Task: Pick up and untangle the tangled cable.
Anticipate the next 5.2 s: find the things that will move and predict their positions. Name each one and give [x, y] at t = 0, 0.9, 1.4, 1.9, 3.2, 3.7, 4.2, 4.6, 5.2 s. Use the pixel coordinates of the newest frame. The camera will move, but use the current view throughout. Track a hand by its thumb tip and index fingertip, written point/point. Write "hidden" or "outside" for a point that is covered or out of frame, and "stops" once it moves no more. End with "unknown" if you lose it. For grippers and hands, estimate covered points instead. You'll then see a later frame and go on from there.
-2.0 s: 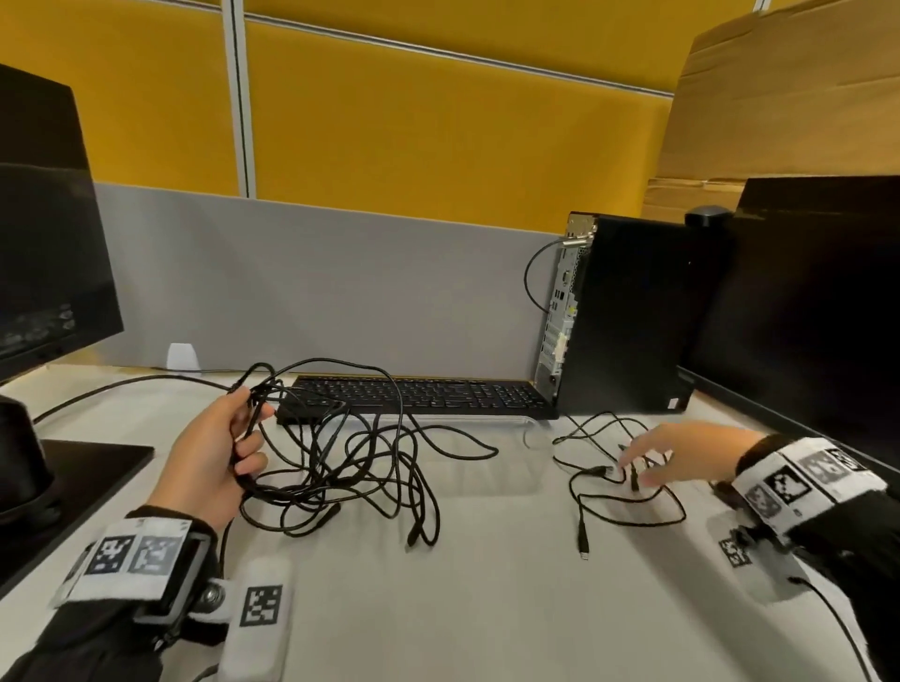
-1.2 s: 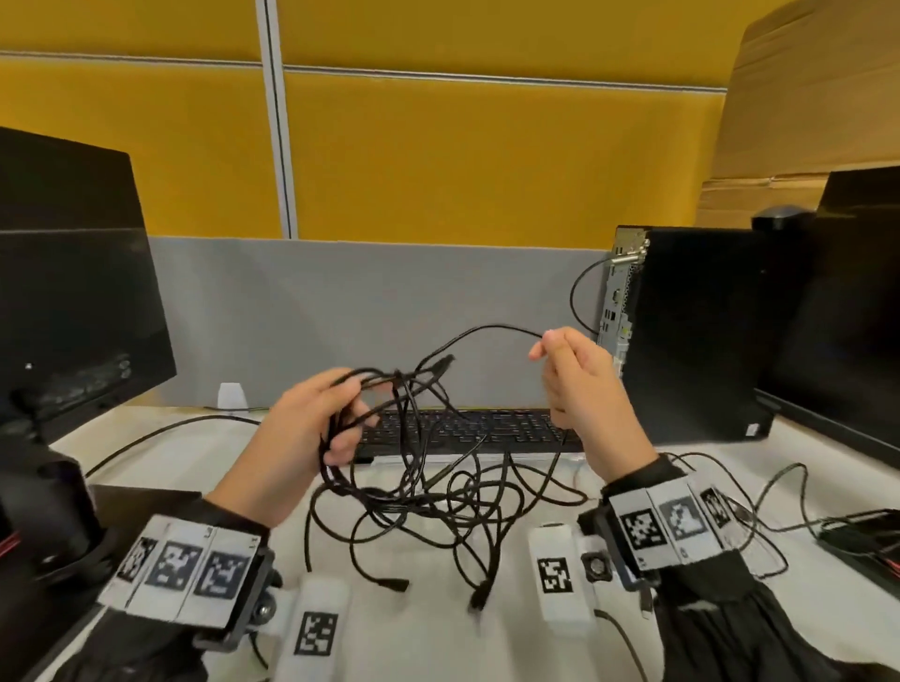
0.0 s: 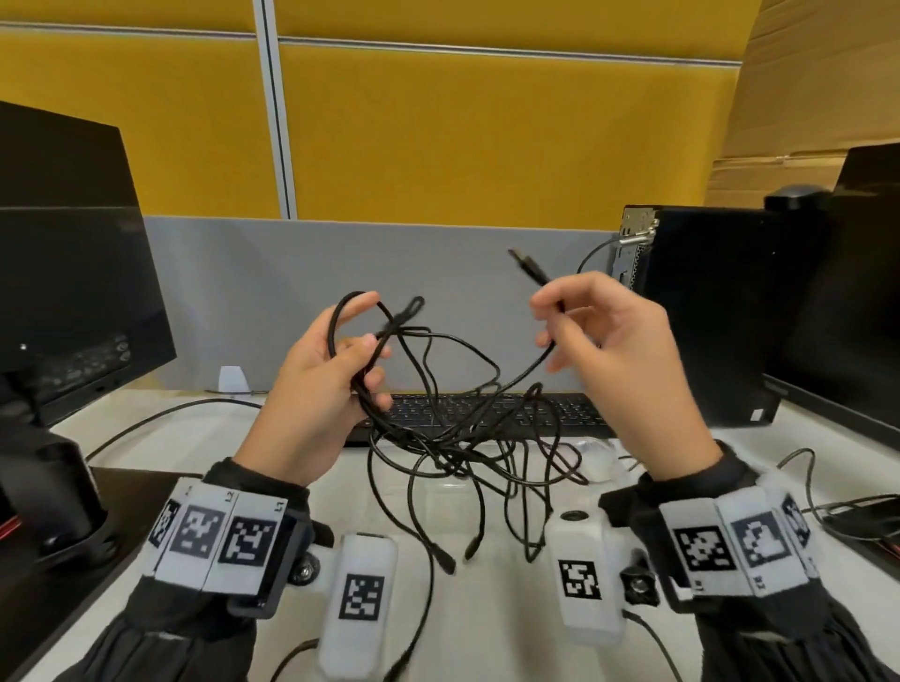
tangled black cable bundle: [457, 429] [419, 440] [436, 444] [457, 447] [482, 454] [465, 439] [477, 441] [520, 428] [534, 460]
left hand: [375, 334]/[387, 290] [358, 314]/[374, 274] [344, 287]/[395, 286] [444, 404]/[430, 315] [327, 316]/[331, 300] [423, 341]/[438, 324] [348, 306]/[376, 302] [274, 306]/[295, 288] [302, 273]/[338, 281]
right hand: [548, 314]/[528, 305] [435, 441]/[414, 437] [443, 394]/[443, 407] [460, 375]/[455, 385] [494, 387]/[516, 405] [483, 365]/[477, 381] [497, 371]/[492, 384] [550, 323]/[549, 360] [529, 366]/[547, 385]

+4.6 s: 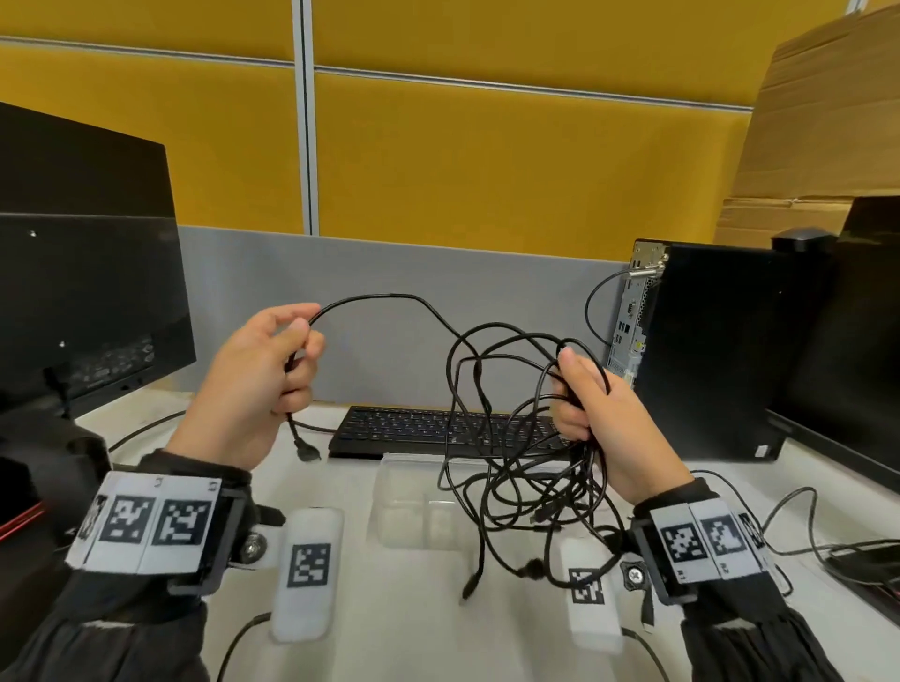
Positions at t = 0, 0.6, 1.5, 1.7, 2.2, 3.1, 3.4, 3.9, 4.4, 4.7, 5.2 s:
tangled black cable bundle: [527, 450] [539, 482] [496, 506] [502, 529] [479, 473] [455, 481] [440, 472] [425, 465] [433, 455] stops
left hand: [301, 320]/[321, 304] [333, 292]/[365, 301] [457, 419]/[456, 360] [457, 454]/[458, 454] [412, 393]/[427, 424] [414, 350]/[390, 406] [389, 352]/[418, 381] [412, 390]/[430, 379] [419, 374]/[429, 365] [422, 368]/[436, 362] [439, 382]/[428, 408]
right hand: [560, 351]/[557, 386] [538, 390]/[554, 410] [540, 260]/[525, 291] [613, 227]/[591, 251] [749, 281]/[724, 285] [476, 380]/[478, 413] [557, 323]/[546, 355] [596, 362]/[576, 393] [472, 444]/[451, 437] [466, 415]/[451, 420] [468, 416]/[456, 419]

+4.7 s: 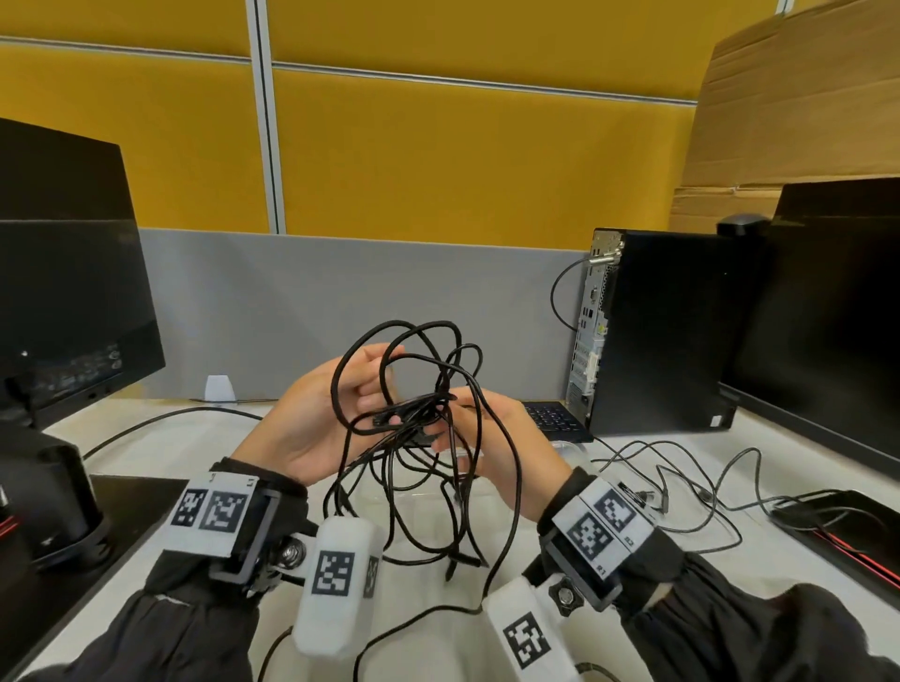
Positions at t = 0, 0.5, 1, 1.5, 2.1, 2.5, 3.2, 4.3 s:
tangled black cable bundle: [415, 436] [415, 438] [445, 436] [553, 463] [519, 452] [468, 512] [474, 479] [459, 500]
left hand: [396, 356]/[410, 350] [414, 368]/[404, 394] [299, 304]/[299, 342] [209, 312]/[190, 341] [401, 343]/[393, 332] [478, 439]/[464, 430] [442, 387]/[462, 393] [433, 376]/[441, 376]
right hand: [441, 400]/[427, 405] [443, 400]/[432, 404] [501, 362]/[510, 385] [616, 393]/[596, 406] [530, 365]/[518, 376] [450, 436]/[448, 449] [480, 395]/[483, 419] [463, 403]/[459, 424]

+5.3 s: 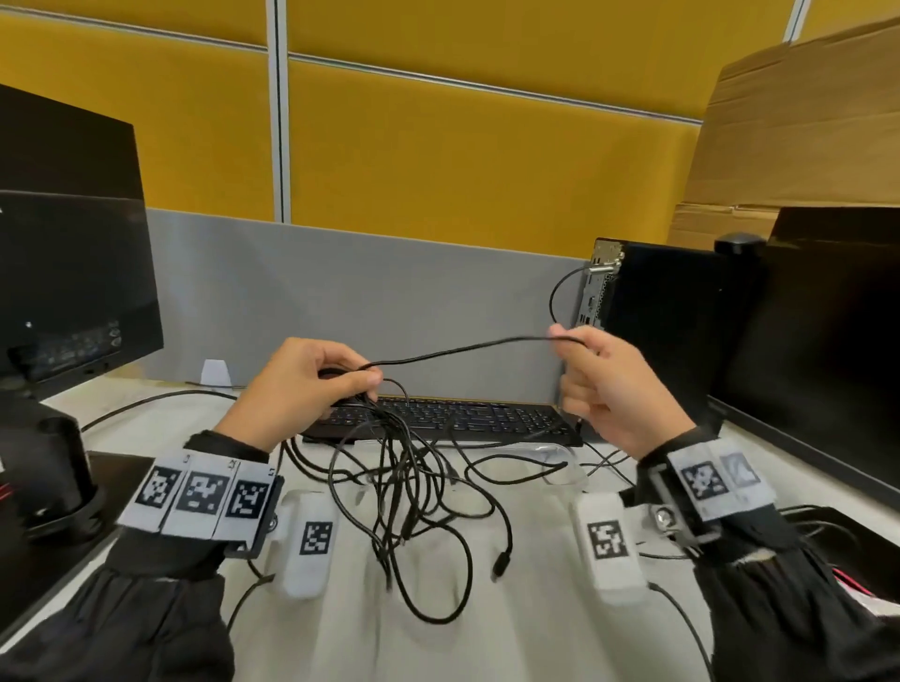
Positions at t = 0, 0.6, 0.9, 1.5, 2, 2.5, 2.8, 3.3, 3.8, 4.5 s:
tangled black cable bundle: [401, 471] [390, 426] [388, 439] [391, 430] [446, 422] [448, 389] [450, 407] [432, 429] [440, 451] [387, 426]
left hand: [379, 371]/[379, 385] [320, 331]/[319, 338] [334, 312]/[335, 320] [349, 285]/[351, 290] [391, 307]/[391, 309] [377, 328]/[379, 337] [371, 358]/[384, 359] [375, 323]/[376, 329] [385, 330]/[384, 332] [329, 296]/[324, 288]
right hand: [551, 334]/[555, 347] [574, 339]/[602, 382] [535, 409]/[577, 372] [409, 450]/[427, 462] [448, 357]/[437, 381] [575, 260]/[553, 276] [696, 266]/[672, 267] [483, 401]/[476, 364] [472, 414]/[482, 413] [589, 409]/[595, 414]

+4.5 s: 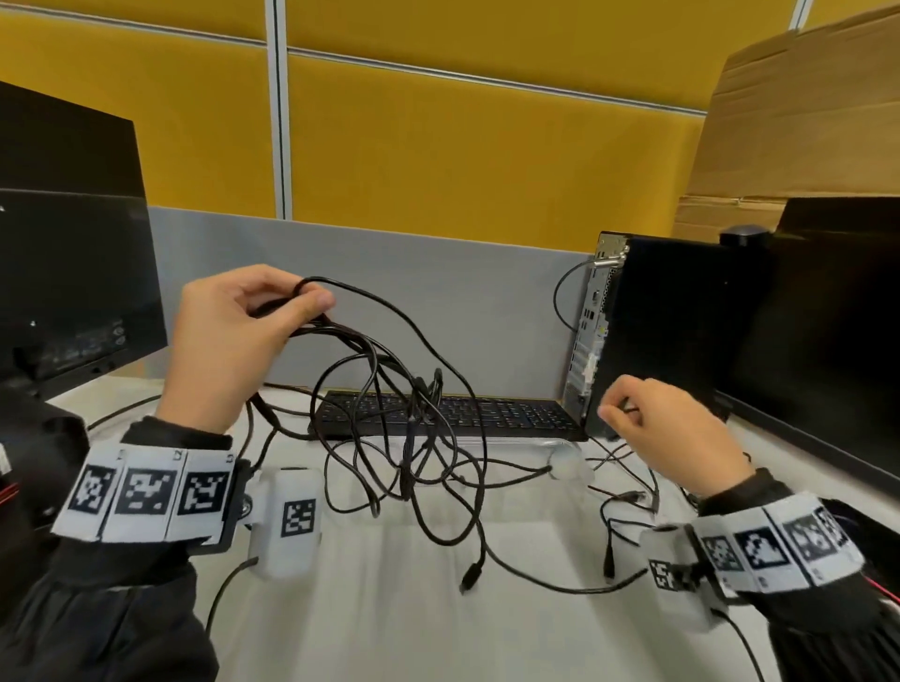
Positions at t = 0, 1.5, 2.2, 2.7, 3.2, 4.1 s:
tangled black cable bundle: [394, 422] [445, 447] [423, 431] [454, 448] [442, 483] [500, 490]
left hand: [334, 292]/[329, 283] [392, 333]/[400, 331] [394, 300]/[404, 296] [431, 340]/[405, 386] [272, 267]/[304, 286] [336, 272]/[335, 276]
right hand: [596, 403]/[602, 409] [474, 324]/[469, 345] [437, 391]/[443, 387] [449, 360]/[453, 365] [436, 427]/[442, 431] [516, 413]/[514, 422]

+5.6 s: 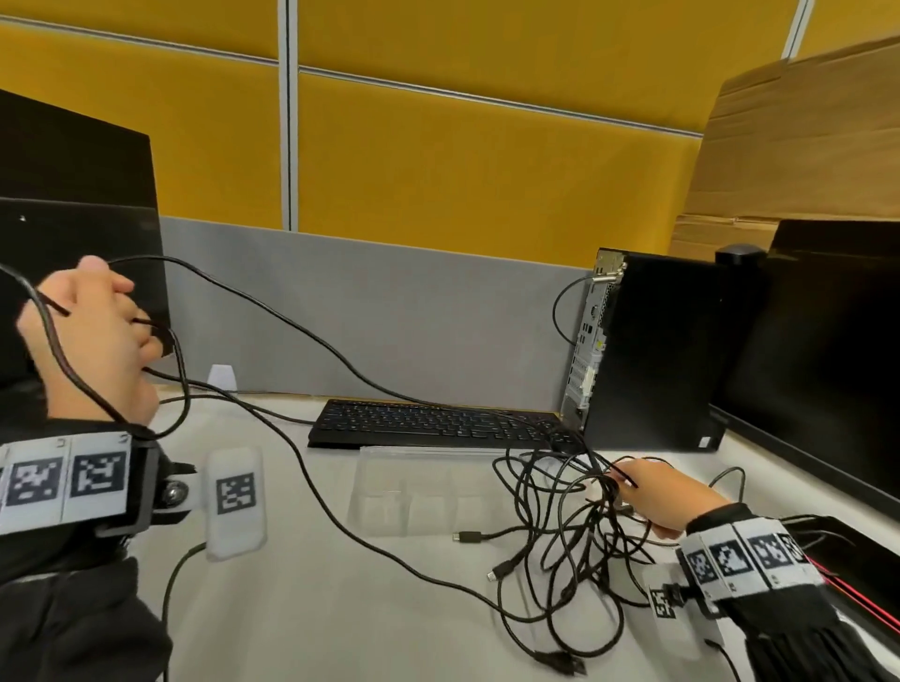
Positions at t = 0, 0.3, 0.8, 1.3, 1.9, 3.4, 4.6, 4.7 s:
tangled black cable bundle: [562, 534] [529, 543] [529, 543] [456, 542] [440, 527] [436, 455] [473, 436] [475, 433]
long black cable: [169, 352] [304, 349] [360, 388] [458, 259] [756, 176] [669, 583] hidden hidden
left hand: [87, 256]/[117, 290] [297, 277]/[313, 300] [376, 292]/[362, 314] [451, 379]/[464, 388] [406, 431]/[392, 459] [401, 343]/[422, 340] [373, 371]/[373, 388] [379, 359]/[378, 391]
right hand: [609, 479]/[608, 490] [492, 383]/[476, 333] [383, 460]/[385, 479] [510, 240]/[521, 281] [815, 198]/[774, 213] [505, 385]/[488, 377] [490, 368]/[493, 372] [489, 368]/[490, 361]

